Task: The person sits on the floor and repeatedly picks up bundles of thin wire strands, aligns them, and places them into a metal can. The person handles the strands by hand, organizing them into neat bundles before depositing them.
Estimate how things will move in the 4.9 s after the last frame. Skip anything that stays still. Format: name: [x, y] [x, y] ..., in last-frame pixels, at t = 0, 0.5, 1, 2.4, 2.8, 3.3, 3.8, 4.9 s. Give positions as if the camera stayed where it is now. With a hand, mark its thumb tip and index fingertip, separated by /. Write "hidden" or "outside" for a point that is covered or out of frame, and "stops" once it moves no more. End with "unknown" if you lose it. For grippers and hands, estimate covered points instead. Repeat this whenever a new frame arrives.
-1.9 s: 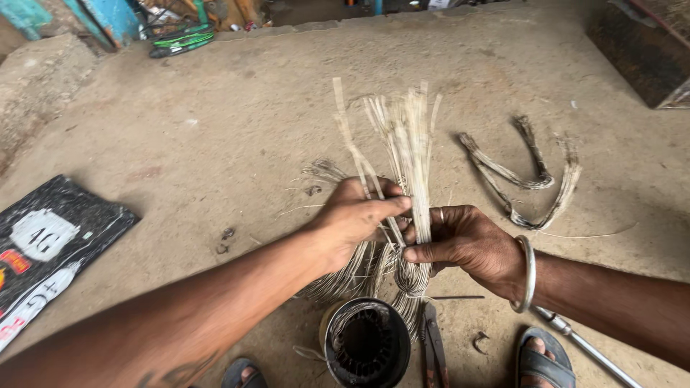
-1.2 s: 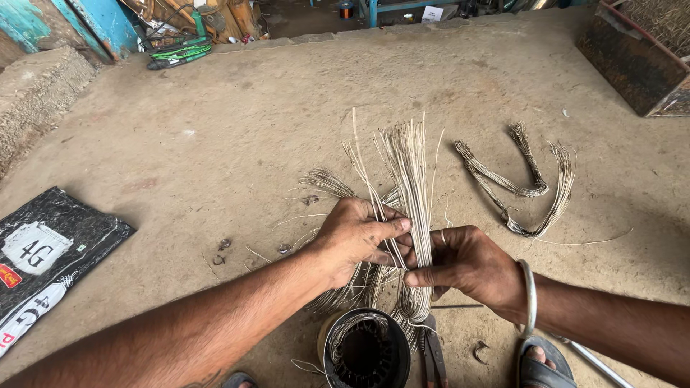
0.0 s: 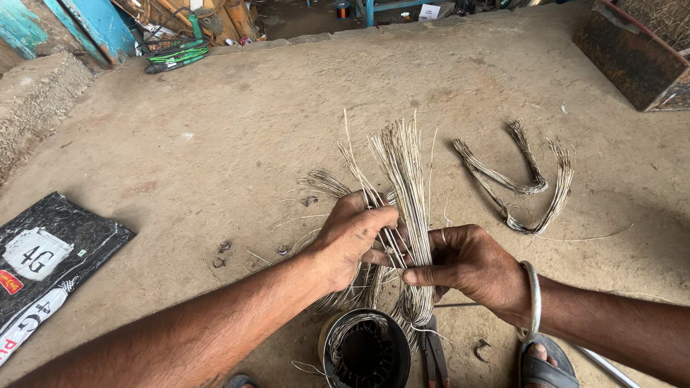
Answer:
right hand: [412, 280]/[411, 272] [411, 279]/[411, 270] [411, 274]/[410, 267] [415, 268]/[415, 264] [418, 262]/[417, 258] [418, 259]/[416, 256] [416, 263]/[412, 257] [416, 263]/[414, 264]

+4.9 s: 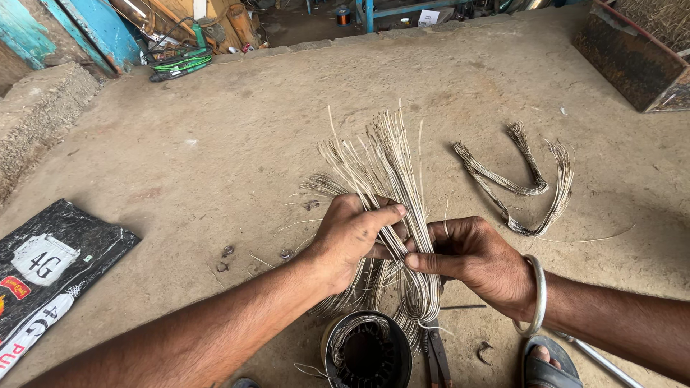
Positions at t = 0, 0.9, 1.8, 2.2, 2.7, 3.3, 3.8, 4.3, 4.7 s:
left hand: [400, 211]/[399, 219] [391, 208]/[394, 215] [388, 200]/[393, 209] [393, 203]/[395, 210] [394, 203]/[396, 211] [387, 201]/[394, 208] [390, 202]/[392, 211] [394, 198]/[396, 208] [388, 199]/[393, 205]
right hand: [413, 263]/[412, 264] [417, 240]/[416, 249] [418, 237]/[415, 247] [419, 237]/[410, 244] [416, 238]/[410, 246] [419, 233]/[414, 244] stops

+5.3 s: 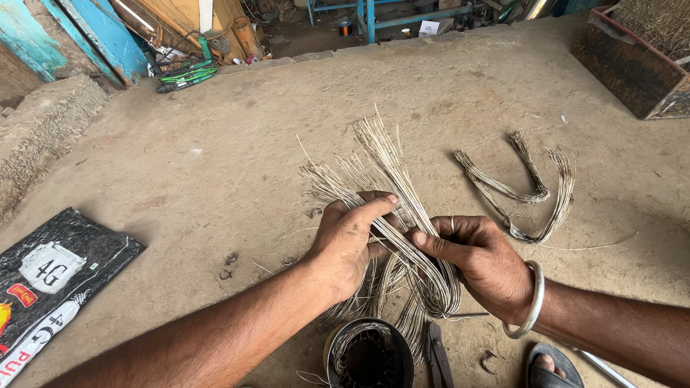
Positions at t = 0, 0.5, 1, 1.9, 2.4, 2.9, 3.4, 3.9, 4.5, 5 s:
left hand: [391, 204]/[392, 208] [391, 207]/[394, 217] [394, 206]/[398, 212] [391, 214]/[397, 226] [399, 211]/[399, 222] [393, 213]/[395, 217] [395, 206]/[393, 208] [392, 207]/[399, 213] [388, 205]/[389, 210] [394, 205]/[393, 212]
right hand: [420, 240]/[412, 248] [421, 240]/[412, 250] [420, 240]/[412, 250] [423, 233]/[416, 245] [421, 236]/[416, 245] [426, 228]/[420, 239] [425, 231]/[418, 235] [425, 225]/[418, 236] [422, 230]/[416, 240] [417, 236]/[413, 239]

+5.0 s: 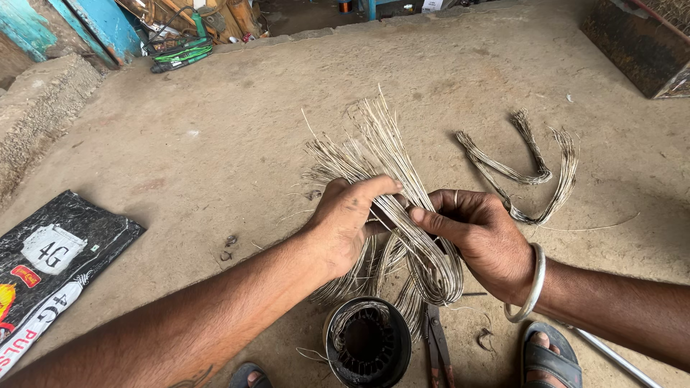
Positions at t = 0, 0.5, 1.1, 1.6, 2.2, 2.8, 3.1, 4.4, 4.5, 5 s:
U-shaped bundle of silver wire strands: [400, 209] [400, 209] [399, 208] [397, 216] [395, 233] [394, 235] [394, 231] stops
left hand: [395, 187]/[394, 194] [396, 185]/[392, 193] [391, 179]/[395, 184] [393, 181]/[384, 186] [406, 216]/[370, 212] [399, 217]/[395, 225] [406, 213]/[397, 223] [402, 208]/[399, 217] stops
right hand: [418, 218]/[414, 222] [418, 219]/[414, 223] [419, 217]/[413, 221] [423, 217]/[415, 225] [416, 257]/[420, 260] [420, 253]/[419, 254] [419, 253]/[418, 254] [422, 247]/[418, 249] stops

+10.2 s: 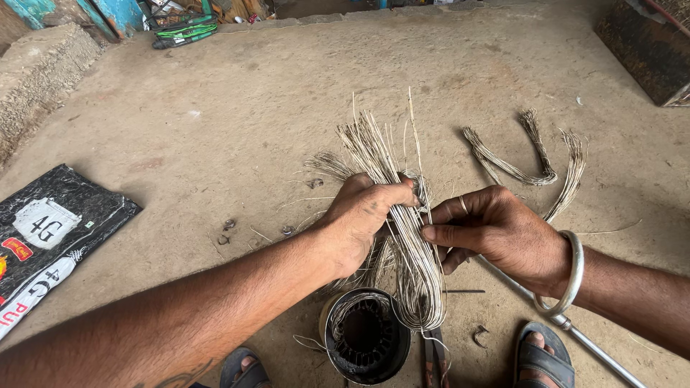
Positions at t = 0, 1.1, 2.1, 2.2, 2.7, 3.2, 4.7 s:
U-shaped bundle of silver wire strands: [404, 219] [391, 204] [468, 169] [463, 164] [427, 148] [431, 148] [430, 170]
left hand: [412, 198]/[406, 199] [389, 171]/[399, 177] [477, 233]/[453, 165] [456, 189]/[454, 179] [392, 159]/[405, 183] [410, 171]/[411, 144] [393, 183]/[414, 192]
right hand: [433, 237]/[424, 238] [406, 275]/[392, 257] [511, 187]/[491, 173] [516, 175]/[492, 154] [463, 172]/[438, 180] [481, 142]/[467, 180] [464, 160]/[452, 184]

